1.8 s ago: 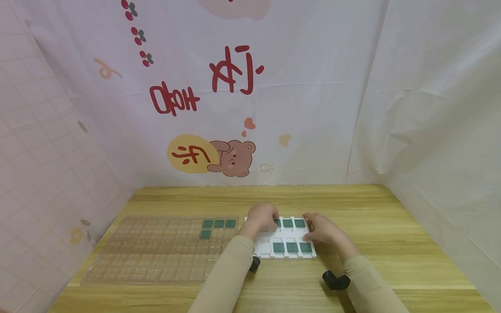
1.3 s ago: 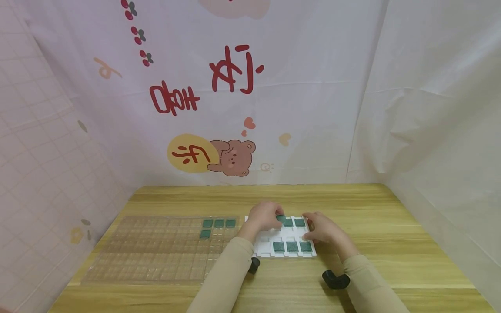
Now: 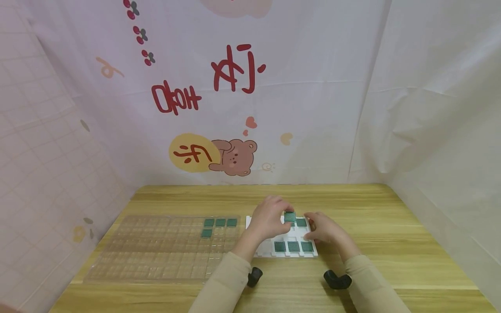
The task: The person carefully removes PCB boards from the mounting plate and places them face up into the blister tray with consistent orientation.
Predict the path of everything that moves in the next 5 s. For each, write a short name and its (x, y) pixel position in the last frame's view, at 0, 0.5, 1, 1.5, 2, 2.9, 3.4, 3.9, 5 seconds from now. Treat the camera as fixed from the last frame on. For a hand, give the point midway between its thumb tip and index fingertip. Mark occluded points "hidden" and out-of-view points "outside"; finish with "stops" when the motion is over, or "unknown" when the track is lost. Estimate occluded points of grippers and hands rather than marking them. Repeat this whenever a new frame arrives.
small green square PCB: (290, 217) (287, 217) (279, 215) (267, 214) (256, 215) (238, 215) (230, 216) (225, 221) (219, 230)
left hand: (293, 219) (290, 219) (282, 218) (269, 217) (258, 218) (240, 219) (232, 220) (225, 224) (218, 233)

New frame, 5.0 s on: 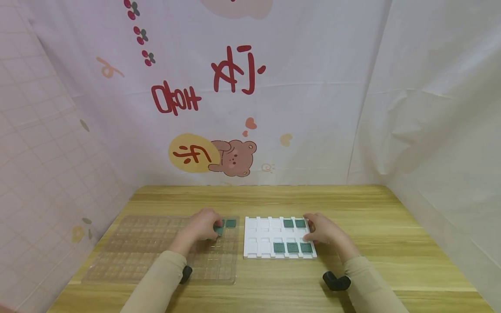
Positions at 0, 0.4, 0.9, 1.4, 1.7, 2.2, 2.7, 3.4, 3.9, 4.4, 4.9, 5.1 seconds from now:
left hand: (218, 234) (218, 235) (220, 230) (225, 228) (230, 230) (240, 229) (253, 230) (272, 235) (279, 238) (281, 243) stops

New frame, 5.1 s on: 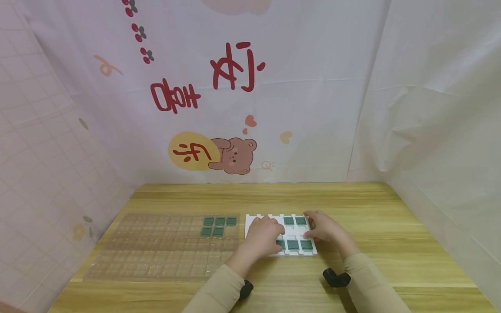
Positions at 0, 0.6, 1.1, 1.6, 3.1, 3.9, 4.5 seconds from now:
small green square PCB: (280, 245) (280, 245) (280, 245) (281, 245) (281, 245) (286, 233) (288, 229)
left hand: (281, 244) (281, 248) (278, 248) (277, 249) (278, 248) (288, 237) (289, 232)

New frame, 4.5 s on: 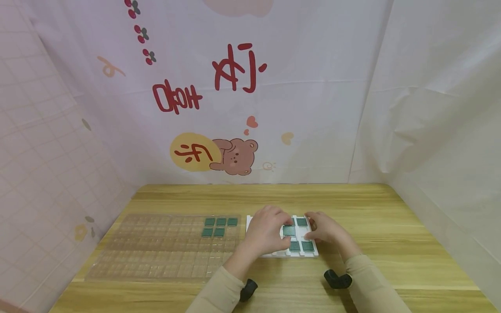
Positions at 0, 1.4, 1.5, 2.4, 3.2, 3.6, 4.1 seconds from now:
small green square PCB: (289, 230) (254, 210) (251, 210) (235, 217) (232, 226) stops
left hand: (290, 233) (256, 212) (253, 212) (238, 221) (232, 230) stops

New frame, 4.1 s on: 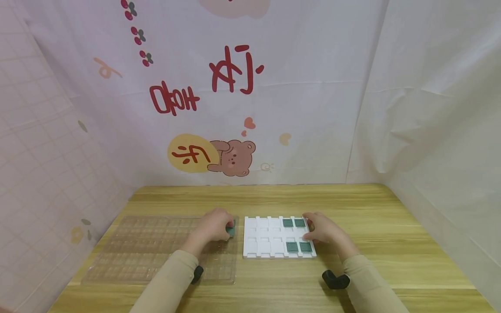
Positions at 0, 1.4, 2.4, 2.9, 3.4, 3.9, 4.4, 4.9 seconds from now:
left hand: (229, 234) (235, 233) (256, 236) (269, 237) (281, 236) (290, 233) (295, 225) (295, 220)

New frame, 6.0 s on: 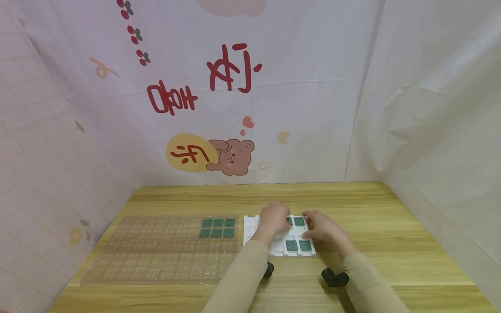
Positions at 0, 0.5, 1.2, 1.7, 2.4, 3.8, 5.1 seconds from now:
small green square PCB: (289, 221) (289, 222) (289, 221) (290, 218) (293, 216) (295, 214) (276, 214)
left hand: (290, 223) (288, 224) (288, 224) (291, 223) (295, 220) (298, 216) (280, 216)

